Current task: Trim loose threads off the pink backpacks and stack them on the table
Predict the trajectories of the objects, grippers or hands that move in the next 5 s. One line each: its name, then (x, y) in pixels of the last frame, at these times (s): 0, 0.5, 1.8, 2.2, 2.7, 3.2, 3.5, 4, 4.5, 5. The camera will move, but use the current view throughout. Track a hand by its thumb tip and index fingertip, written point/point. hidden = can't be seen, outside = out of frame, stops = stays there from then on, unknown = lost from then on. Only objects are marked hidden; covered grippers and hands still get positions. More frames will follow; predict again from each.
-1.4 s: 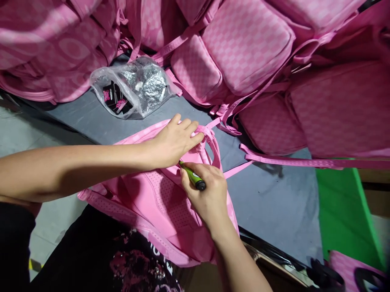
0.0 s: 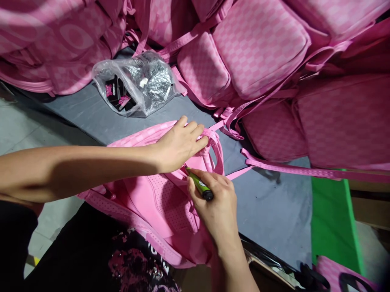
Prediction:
green pen-shaped tool with black end: (200, 185) (201, 184) (179, 181) (180, 178) (180, 175) (172, 168) (174, 169) (173, 167) (170, 162) (170, 163)
pink backpack with padded mesh back: (163, 199) (165, 200) (175, 215) (177, 212) (178, 209) (174, 203) (173, 202) (170, 201) stops
left hand: (190, 147)/(202, 139) (189, 147)/(201, 138) (153, 156)/(187, 120) (157, 144)/(182, 129) (152, 143)/(181, 120) (153, 142)/(180, 121) stops
right hand: (188, 176)/(186, 170) (188, 176)/(186, 170) (172, 178)/(168, 168) (173, 176)/(170, 166) (170, 170)/(168, 160) (163, 163)/(163, 154) (165, 163)/(162, 154) (165, 162)/(164, 154) (162, 160)/(160, 151) (163, 159)/(161, 151)

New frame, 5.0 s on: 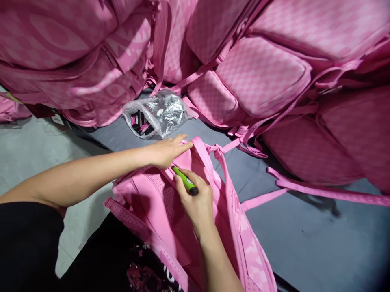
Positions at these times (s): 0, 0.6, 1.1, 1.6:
green pen-shaped tool with black end: (185, 181) (191, 182) (190, 184) (228, 224)
pink backpack with padded mesh back: (187, 219) (175, 204) (174, 202) (188, 253)
left hand: (171, 161)/(193, 146) (141, 124)/(136, 121) (141, 121)/(139, 120) (171, 179)/(181, 184)
right hand: (179, 176)/(177, 170) (182, 176)/(181, 172) (181, 179)/(181, 173) (220, 198)/(206, 185)

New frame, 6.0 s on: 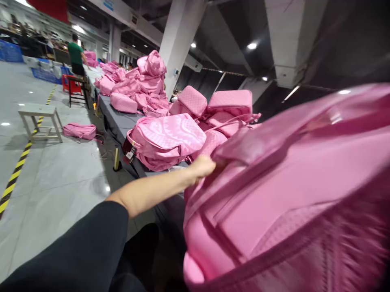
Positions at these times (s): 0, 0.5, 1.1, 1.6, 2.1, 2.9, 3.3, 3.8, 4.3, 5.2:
green pen-shaped tool with black end: hidden outside outside outside outside outside outside outside outside (239, 275)
pink backpack with padded mesh back: hidden (224, 278) (227, 274) (218, 269) (216, 252) (206, 241) (209, 242) (219, 248) (220, 242) (204, 235)

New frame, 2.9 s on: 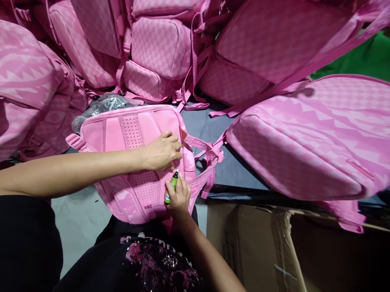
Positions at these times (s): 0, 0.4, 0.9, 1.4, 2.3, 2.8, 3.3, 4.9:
green pen-shaped tool with black end: (171, 188) (171, 188) (194, 186) (179, 163) (172, 158) (153, 133) (210, 152) (191, 163)
pink backpack with padded mesh back: (137, 165) (138, 164) (137, 166) (136, 160) (132, 163) (134, 166) (129, 164) (130, 161)
left hand: (176, 165)/(173, 160) (174, 165)/(170, 154) (168, 160)/(167, 157) (167, 163)/(163, 161) (162, 160)/(161, 161) (135, 119)/(128, 116) (169, 161)/(168, 149) (169, 165)/(166, 163)
right hand: (172, 190)/(166, 181) (171, 189)/(166, 181) (186, 186)/(190, 171) (180, 158)/(182, 163) (172, 157)/(171, 159) (150, 125)/(145, 123) (210, 147)/(204, 145) (176, 159)/(178, 162)

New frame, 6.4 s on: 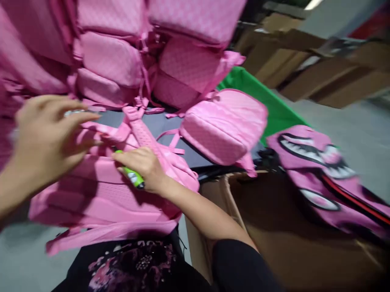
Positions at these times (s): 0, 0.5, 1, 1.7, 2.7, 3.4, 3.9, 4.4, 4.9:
green pen-shaped tool with black end: (130, 171) (138, 170) (137, 156) (136, 155) (136, 156) (135, 155) (131, 156) (124, 160) (113, 162)
pink backpack with padded mesh back: (113, 185) (122, 188) (122, 185) (126, 179) (125, 181) (123, 181) (125, 180) (126, 186) (129, 186)
right hand: (119, 167)/(111, 159) (126, 171)/(119, 159) (127, 158)/(123, 155) (131, 157)/(125, 152) (136, 157)/(122, 155) (128, 157)/(123, 153) (122, 154)/(121, 153) (116, 159)/(114, 155) (105, 162)/(102, 156)

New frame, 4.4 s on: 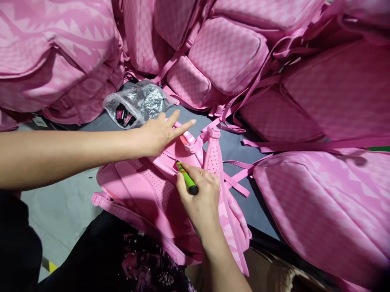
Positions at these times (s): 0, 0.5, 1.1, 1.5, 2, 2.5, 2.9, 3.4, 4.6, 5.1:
green pen-shaped tool with black end: (187, 178) (175, 173) (162, 162) (163, 161) (161, 159) (160, 158) (160, 159) (166, 161) (167, 164) (189, 162)
pink backpack with padded mesh back: (172, 203) (174, 207) (170, 194) (166, 189) (164, 189) (164, 190) (164, 189) (163, 186) (158, 191) (153, 204)
left hand: (159, 148)/(193, 122) (147, 146)/(175, 116) (150, 143)/(168, 116) (150, 146)/(169, 116) (148, 145)/(168, 117) (149, 144)/(167, 117) (149, 144)/(168, 117) (153, 142)/(167, 118) (121, 117)/(122, 117) (129, 147)/(139, 150)
right hand: (180, 173)/(178, 165) (169, 169)/(166, 159) (156, 159)/(154, 152) (156, 156)/(155, 151) (154, 157)/(153, 150) (155, 157)/(152, 150) (156, 157)/(153, 150) (156, 156)/(155, 152) (158, 159)/(158, 154) (176, 143)/(171, 144)

